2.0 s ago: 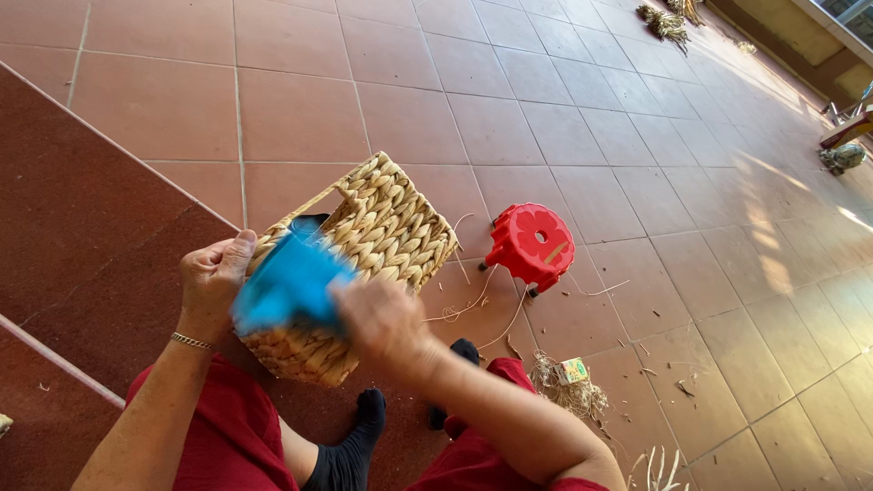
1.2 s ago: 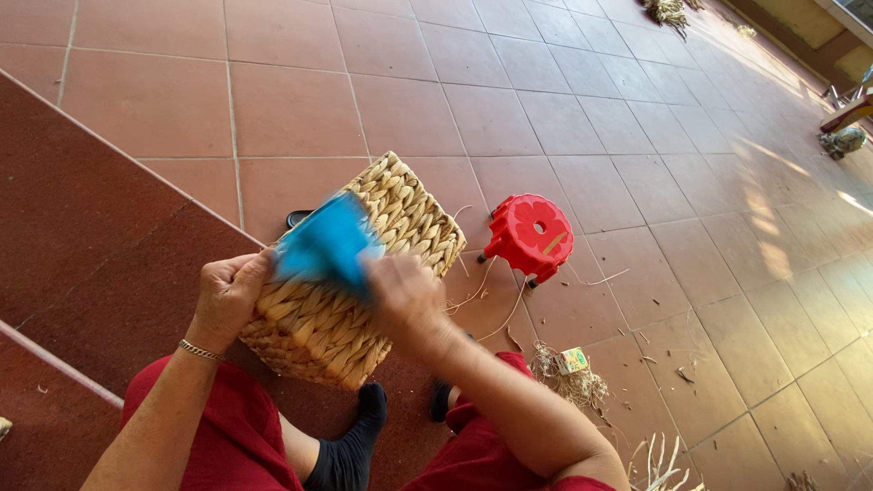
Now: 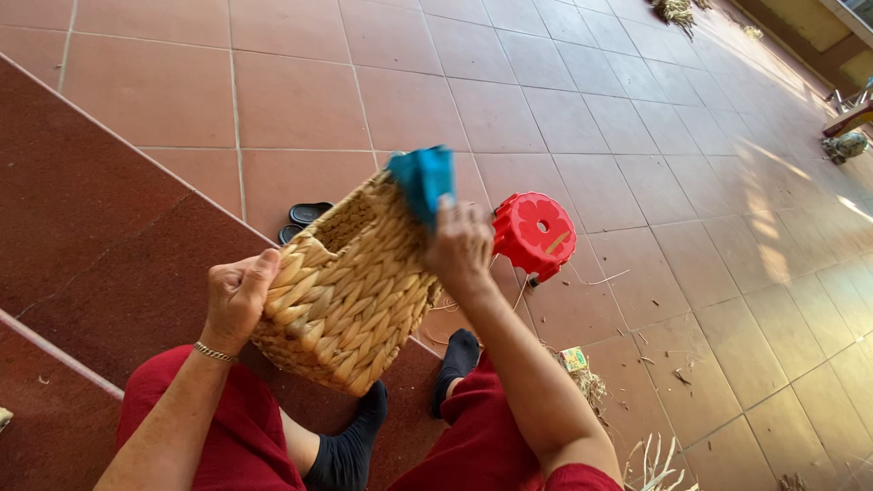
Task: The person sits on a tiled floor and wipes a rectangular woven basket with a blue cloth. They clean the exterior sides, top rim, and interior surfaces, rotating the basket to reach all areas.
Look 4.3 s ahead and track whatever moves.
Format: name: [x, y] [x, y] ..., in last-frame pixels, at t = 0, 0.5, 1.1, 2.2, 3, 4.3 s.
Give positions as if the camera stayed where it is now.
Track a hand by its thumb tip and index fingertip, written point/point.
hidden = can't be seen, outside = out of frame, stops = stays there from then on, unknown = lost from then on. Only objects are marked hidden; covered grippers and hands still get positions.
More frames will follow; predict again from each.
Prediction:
rectangular woven basket: [348, 280] [345, 262] [364, 244] [375, 268] [349, 306] [357, 311]
blue cloth: [424, 180] [426, 181] [280, 304] [493, 193] [360, 297] [366, 270]
left hand: [268, 250]/[263, 292] [256, 238]/[262, 272] [276, 227]/[274, 265] [347, 253]/[325, 284] [367, 246]/[351, 259] [291, 307]/[283, 319]
right hand: [438, 226]/[448, 195] [441, 226]/[446, 196] [348, 313]/[331, 291] [492, 222]/[507, 204] [397, 330]/[383, 304] [403, 308]/[387, 272]

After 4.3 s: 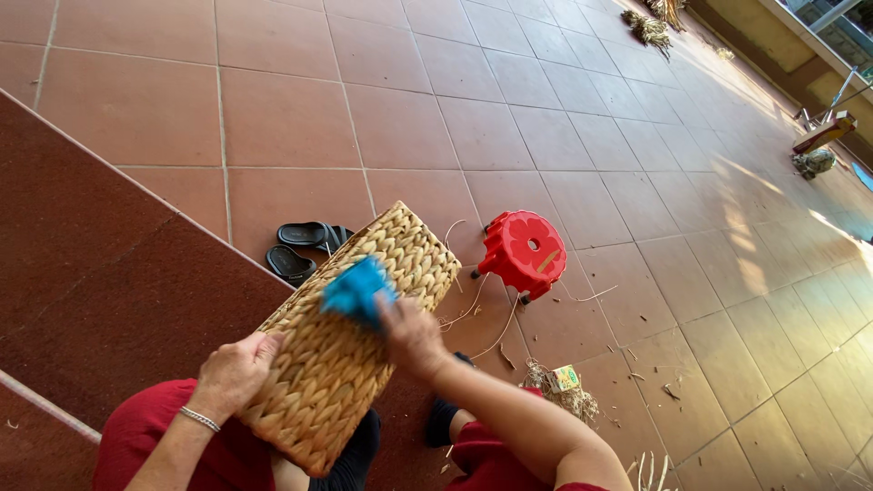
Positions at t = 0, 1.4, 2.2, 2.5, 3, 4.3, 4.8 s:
rectangular woven basket: [348, 334] [343, 330] [356, 312] [346, 333] [357, 317] [362, 320] [357, 340]
blue cloth: [357, 292] [333, 297] [276, 414] [399, 244] [276, 447] [292, 389] [426, 258]
left hand: [280, 332]/[271, 345] [273, 333]/[280, 320] [260, 343]/[270, 363] [283, 363]/[284, 390] [246, 357]/[271, 377] [265, 355]/[266, 395] [291, 374]/[284, 410]
right hand: [395, 331]/[379, 294] [373, 335]/[359, 300] [350, 409]/[316, 389] [427, 279]/[418, 244] [346, 433]/[307, 422] [354, 402]/[333, 386] [428, 298]/[437, 262]

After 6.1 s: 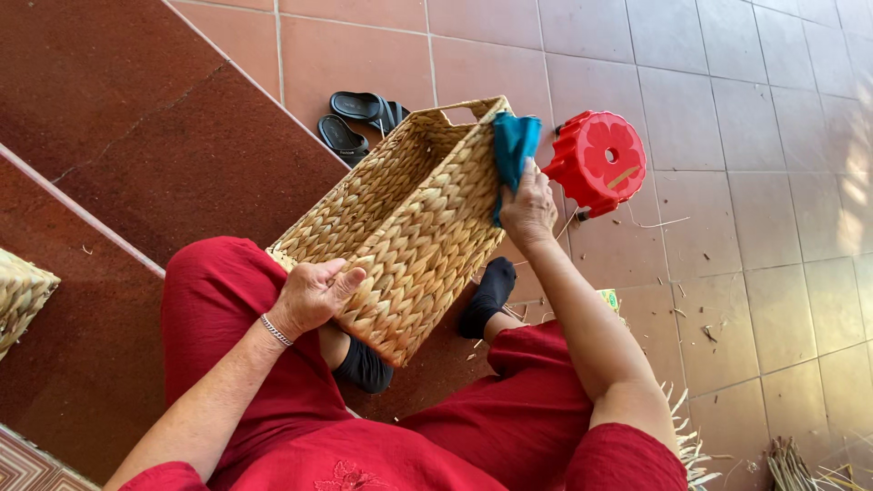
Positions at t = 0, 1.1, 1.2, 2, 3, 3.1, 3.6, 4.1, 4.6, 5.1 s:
rectangular woven basket: [398, 229] [409, 199] [408, 199] [405, 203] [411, 212] [413, 203] [408, 226] [406, 227] [413, 210] [398, 188]
blue cloth: [514, 153] [326, 301] [352, 258] [424, 176] [414, 184] [344, 249] [472, 161] [498, 149] [365, 256] [343, 264]
left hand: [361, 275]/[353, 283] [319, 225]/[324, 242] [317, 229]/[326, 230] [320, 228]/[316, 232] [341, 198]/[327, 243] [328, 189]/[332, 229] [354, 243]/[339, 278] [360, 263]/[356, 272] [318, 232]/[332, 243] [301, 202]/[300, 225]
right hand: [504, 186]/[525, 145] [393, 307]/[362, 280] [407, 272]/[377, 249] [468, 216]/[450, 180] [448, 234]/[435, 191] [396, 276]/[376, 245] [471, 200]/[483, 159] [493, 191]/[513, 150] [419, 270]/[391, 248] [400, 286]/[375, 257]

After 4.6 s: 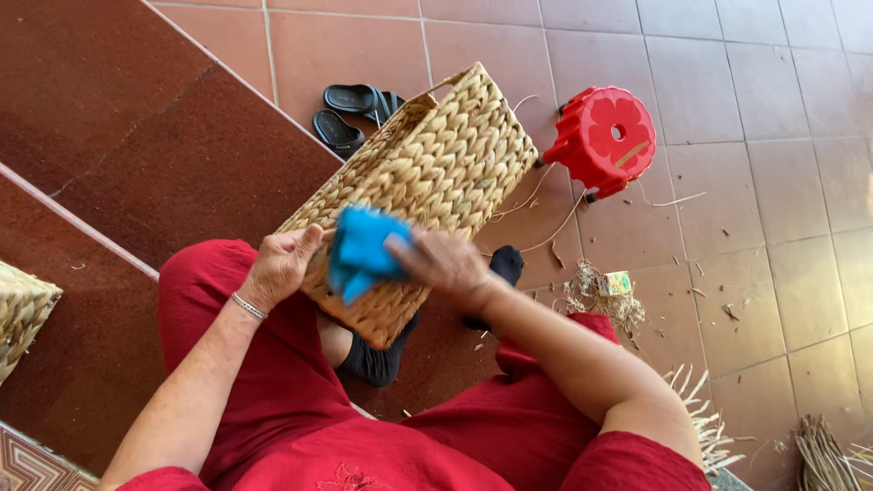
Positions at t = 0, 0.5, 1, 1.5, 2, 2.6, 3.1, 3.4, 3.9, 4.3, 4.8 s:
rectangular woven basket: [412, 202] [396, 180] [392, 177] [384, 182] [393, 178] [366, 224] [283, 239] [283, 235] [298, 256] [288, 242] [248, 237]
blue cloth: [366, 251] [343, 260] [434, 157] [464, 148] [464, 215] [440, 175] [270, 200] [322, 152] [380, 175] [329, 221] [383, 150]
left hand: [317, 230]/[333, 240] [298, 200]/[300, 223] [307, 177]/[304, 203] [312, 260]/[299, 223] [332, 272]/[330, 272] [181, 181]/[270, 183] [31, 207]/[146, 196] [85, 221]/[151, 201] [201, 322]/[235, 303] [169, 291]/[205, 286] [106, 301]/[162, 284]
right hand: [422, 262]/[391, 241] [403, 280]/[375, 252] [461, 201]/[455, 156] [479, 191]/[482, 150] [455, 225]/[454, 218] [441, 233]/[452, 187] [324, 264]/[311, 201] [349, 192]/[349, 149] [397, 206]/[396, 164] [364, 272]/[353, 213] [385, 176]/[391, 144]

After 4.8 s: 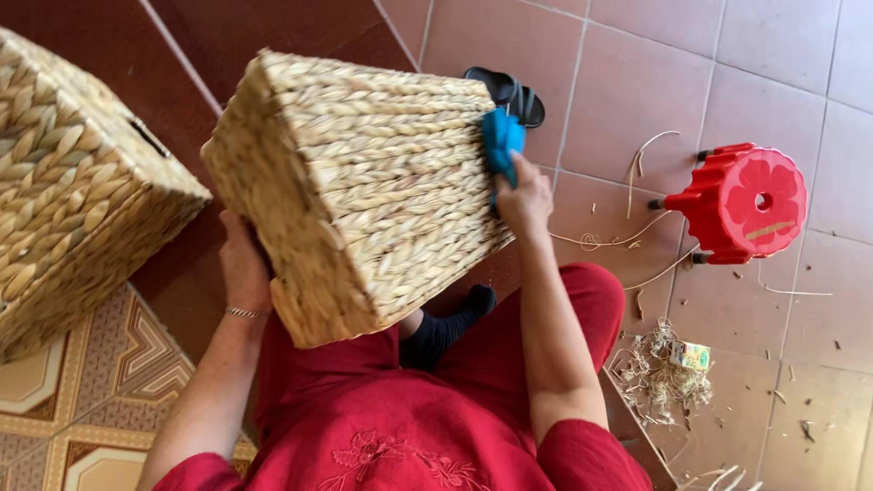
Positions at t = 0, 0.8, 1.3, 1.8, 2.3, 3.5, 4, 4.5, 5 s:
rectangular woven basket: [352, 191] [341, 184] [348, 185] [355, 197] [362, 189] [361, 175] [373, 188] [383, 178] [388, 188]
blue cloth: [502, 146] [382, 153] [503, 128] [438, 67] [358, 228] [398, 211] [520, 182] [490, 133] [371, 118]
left hand: [225, 212]/[268, 210] [199, 204]/[239, 197] [213, 202]/[252, 201] [218, 211]/[258, 213] [221, 208]/[260, 205] [229, 185]/[266, 180] [264, 199]/[299, 189] [290, 192]/[311, 175] [294, 199]/[320, 179]
right hand: [494, 172]/[511, 142] [405, 220]/[410, 183] [493, 145]/[508, 123] [449, 98]/[451, 67] [422, 285]/[416, 250] [443, 271]/[438, 243] [514, 196]/[529, 171] [495, 162]/[507, 133] [414, 169]/[409, 127]

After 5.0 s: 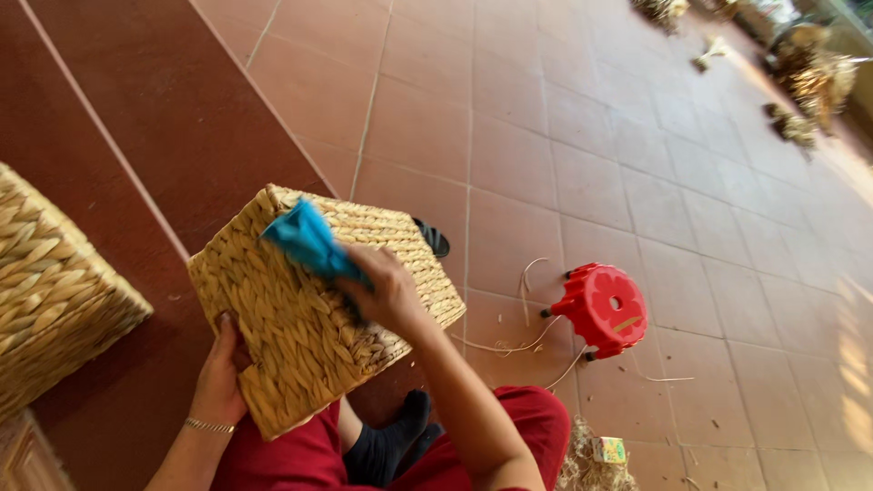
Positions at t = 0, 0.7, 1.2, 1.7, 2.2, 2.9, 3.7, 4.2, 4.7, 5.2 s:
rectangular woven basket: [321, 307] [325, 312] [329, 309] [336, 296] [404, 257] [420, 255] [434, 259] [436, 271] [439, 268] [436, 258]
blue cloth: [312, 243] [305, 233] [415, 268] [468, 289] [539, 264] [415, 180] [407, 162] [499, 268] [490, 264] [485, 257]
left hand: [226, 319]/[254, 301] [205, 329]/[244, 320] [217, 321]/[262, 315] [231, 307]/[274, 300] [349, 276]/[371, 258] [405, 267]/[409, 234] [424, 281]/[426, 245] [418, 267]/[423, 248] [389, 232]/[398, 226] [397, 223]/[400, 219]
right hand: [348, 283]/[345, 248] [337, 274]/[334, 241] [422, 295]/[428, 275] [463, 299]/[472, 289] [526, 309]/[555, 279] [439, 224]/[427, 179] [440, 204]/[425, 160] [516, 314]/[515, 273] [512, 312]/[507, 269] [509, 307]/[502, 259]

